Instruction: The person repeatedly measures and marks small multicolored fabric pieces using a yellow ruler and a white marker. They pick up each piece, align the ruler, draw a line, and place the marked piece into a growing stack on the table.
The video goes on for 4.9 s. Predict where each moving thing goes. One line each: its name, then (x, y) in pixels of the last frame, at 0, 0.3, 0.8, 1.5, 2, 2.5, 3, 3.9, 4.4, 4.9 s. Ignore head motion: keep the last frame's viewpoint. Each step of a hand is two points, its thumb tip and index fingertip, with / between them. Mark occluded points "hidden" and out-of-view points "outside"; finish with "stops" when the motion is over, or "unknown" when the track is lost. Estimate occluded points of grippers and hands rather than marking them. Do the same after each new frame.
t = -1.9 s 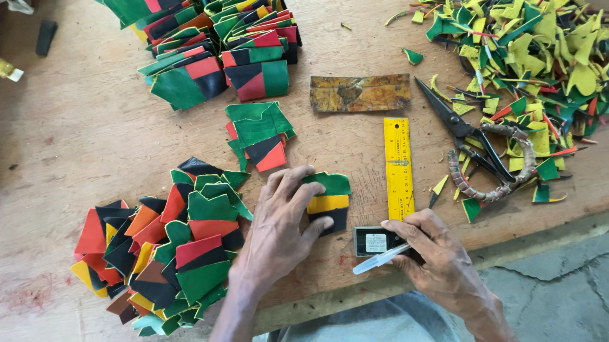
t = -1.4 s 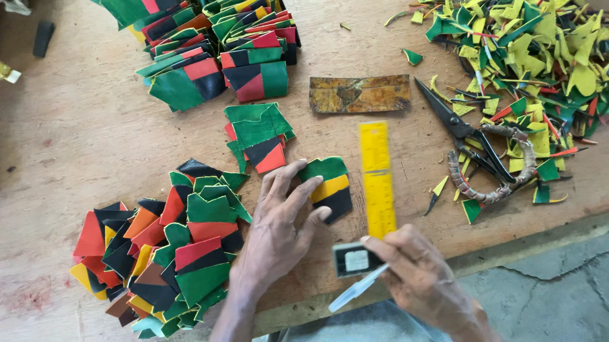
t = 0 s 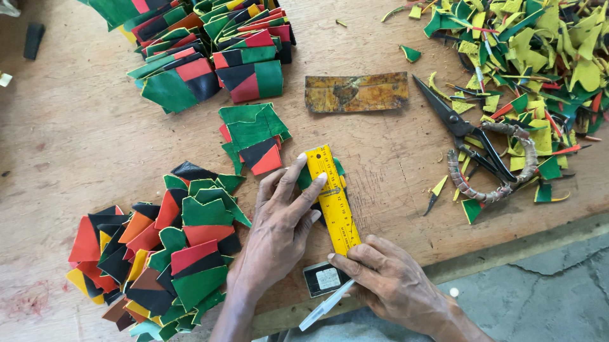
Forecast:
yellow try-square ruler with black handle: (335, 205) (335, 205) (333, 208) (332, 207) (333, 207) (332, 207) (332, 207) (356, 201) (400, 175) (395, 174)
white marker pen: (327, 304) (327, 304) (415, 186) (401, 186) (410, 217) (416, 222) (408, 200) (335, 255) (376, 234) (379, 240)
green, yellow and black fabric piece: (309, 181) (309, 181) (305, 182) (306, 182) (306, 183) (305, 183) (305, 183) (323, 193) (316, 202) (241, 149)
left hand: (314, 219)/(325, 179) (318, 216)/(325, 180) (326, 222)/(326, 181) (329, 222)/(327, 180) (328, 223)/(328, 181) (328, 223)/(328, 180) (328, 223)/(328, 181) (321, 211)/(293, 164) (301, 203)/(293, 178) (195, 191)/(190, 166)
right hand: (351, 291)/(332, 258) (346, 294)/(330, 259) (372, 182)/(369, 173) (357, 186)/(352, 179) (365, 210)/(362, 202) (371, 217)/(368, 212) (364, 198)/(361, 192) (351, 271)/(343, 230) (372, 260)/(380, 212) (377, 258)/(378, 215)

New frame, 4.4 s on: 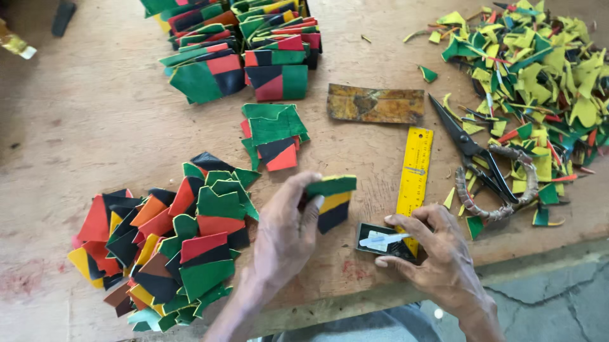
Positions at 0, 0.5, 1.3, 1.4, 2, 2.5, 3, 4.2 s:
yellow try-square ruler with black handle: (413, 185) (406, 185) (381, 180) (381, 181) (377, 182) (378, 183) (384, 181) (398, 187)
white marker pen: (385, 239) (387, 246) (370, 243) (370, 244) (367, 246) (367, 246) (369, 246) (385, 266)
green, yellow and black fabric piece: (333, 201) (271, 138) stops
red, black and green rectangular fabric piece: (207, 262) hidden hidden hidden (210, 251) (282, 228) (293, 225) (338, 213)
red and black fabric piece with jagged green end: hidden hidden hidden hidden (215, 281) (287, 259) (305, 240) (249, 213)
left hand: (320, 200)/(316, 175) (224, 176)/(224, 151) (233, 246)/(216, 185) (238, 245)/(214, 178) (210, 253)/(203, 243) (277, 217)/(275, 194) (302, 234)/(285, 220) (331, 249)/(329, 174)
right hand: (379, 265)/(391, 219) (383, 263)/(388, 221) (369, 261)/(371, 218) (369, 261)/(370, 219) (366, 262)/(368, 221) (368, 260)/(369, 221) (372, 261)/(372, 220) (394, 271)/(387, 231)

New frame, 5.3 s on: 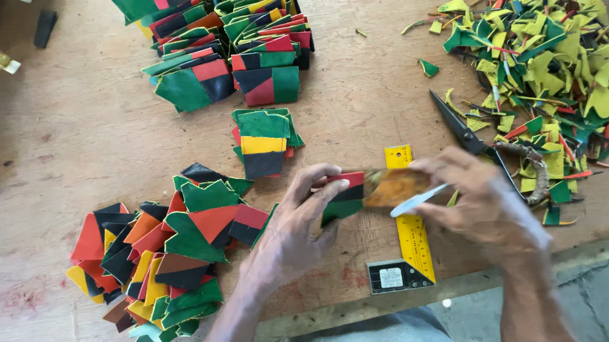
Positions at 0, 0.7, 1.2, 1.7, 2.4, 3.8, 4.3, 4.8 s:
yellow try-square ruler with black handle: (409, 214) (409, 214) (409, 214) (412, 206) (361, 216) stops
white marker pen: (419, 199) (407, 197) (416, 140) (383, 275) (341, 316) (341, 318) (464, 250) (427, 187)
red, black and green rectangular fabric piece: (343, 195) (344, 200) (344, 201) (346, 198) (338, 201) (336, 205) (335, 203) (330, 199)
worn brown rectangular template: (398, 188) (386, 193) (382, 143) (386, 121) stops
left hand: (338, 229)/(347, 183) (343, 234)/(340, 185) (341, 235)/(344, 191) (338, 226)/(339, 189) (333, 228)/(344, 185) (351, 234)/(344, 190) stops
right hand: (414, 213)/(407, 168) (392, 221)/(385, 170) (408, 172)/(418, 126) (413, 304)/(401, 256) (363, 305)/(348, 272) (362, 306)/(346, 270) (404, 242)/(394, 231) (381, 185)/(378, 179)

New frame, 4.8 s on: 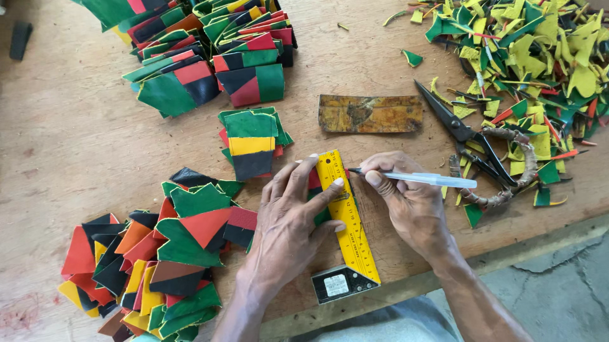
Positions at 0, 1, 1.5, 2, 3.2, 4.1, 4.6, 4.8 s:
yellow try-square ruler with black handle: (344, 212) (344, 211) (345, 212) (343, 212) (399, 191) (385, 193) (335, 212) (334, 212)
white marker pen: (414, 178) (427, 220) (418, 190) (416, 183) (390, 265) (395, 287) (337, 316) (337, 315)
red, black and green rectangular fabric piece: (319, 196) (320, 196) (320, 197) (318, 197) (330, 201) (320, 194) (327, 191) (328, 191)
left hand: (341, 230)/(340, 184) (339, 231)/(340, 186) (340, 233)/(339, 187) (339, 231)/(339, 188) (338, 227)/(318, 156) (317, 226)/(313, 182) (320, 225)/(323, 182) (323, 224)/(324, 180)
right hand: (368, 178)/(366, 173) (377, 215)/(377, 209) (369, 197)/(369, 193) (367, 194)/(366, 190) (396, 283)/(391, 239) (401, 277)/(385, 245) (357, 296)/(335, 265) (357, 295)/(332, 264)

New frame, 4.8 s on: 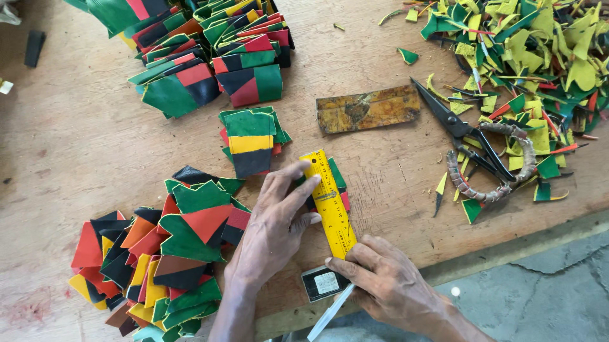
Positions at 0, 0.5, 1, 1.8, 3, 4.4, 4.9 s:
yellow try-square ruler with black handle: (329, 209) (332, 209) (333, 209) (336, 208) (334, 210) (333, 211) (395, 184)
white marker pen: (332, 312) (332, 311) (331, 310) (335, 311) (421, 222) (365, 244) (376, 244)
left hand: (318, 222)/(319, 178) (317, 221)/(318, 170) (318, 219)/(321, 174) (328, 223)/(321, 175) (332, 226)/(329, 179) (327, 218)/(323, 172) (323, 219)/(305, 172)
right hand: (353, 292)/(328, 261) (351, 296)/(330, 261) (349, 297)/(330, 261) (352, 299)/(331, 260) (380, 224)/(380, 213) (362, 255)/(359, 248) (378, 271)/(381, 228)

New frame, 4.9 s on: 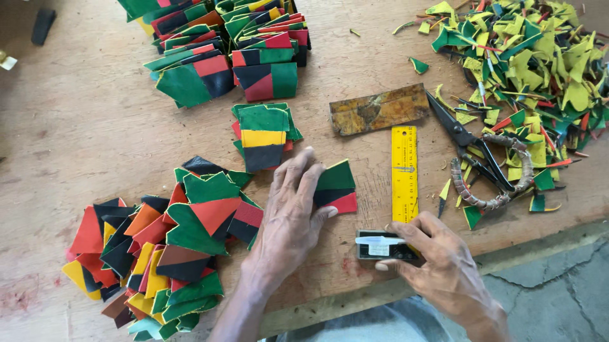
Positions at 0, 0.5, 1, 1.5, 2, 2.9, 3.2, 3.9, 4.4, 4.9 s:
yellow try-square ruler with black handle: (404, 184) (403, 182) (403, 181) (406, 179) (411, 184) (360, 201) (360, 201) (350, 209) stops
white marker pen: (382, 241) (381, 239) (384, 239) (386, 247) (385, 255) (342, 286) (342, 284) (336, 300) stops
red, black and green rectangular fabric piece: (334, 189) (275, 142) (270, 131) stops
red and black fabric piece with jagged green end: (245, 224) (245, 224) (245, 224) (305, 222) (349, 194) (343, 198) (339, 195) (357, 190) (361, 193) (363, 193)
left hand: (333, 213)/(319, 166) (273, 150)/(260, 104) (278, 182)/(275, 158) (300, 212)/(302, 181) (341, 231)/(337, 178) (335, 187)/(335, 177) (325, 174)/(320, 169) (333, 225)/(337, 165) (334, 218)/(344, 174) (334, 218)/(345, 172)
right hand: (382, 268)/(388, 226) (376, 261)/(387, 220) (381, 265)/(386, 218) (385, 262)/(388, 218) (397, 267)/(396, 227) (362, 289)/(350, 251) (363, 289)/(350, 250) (358, 294)/(345, 261) stops

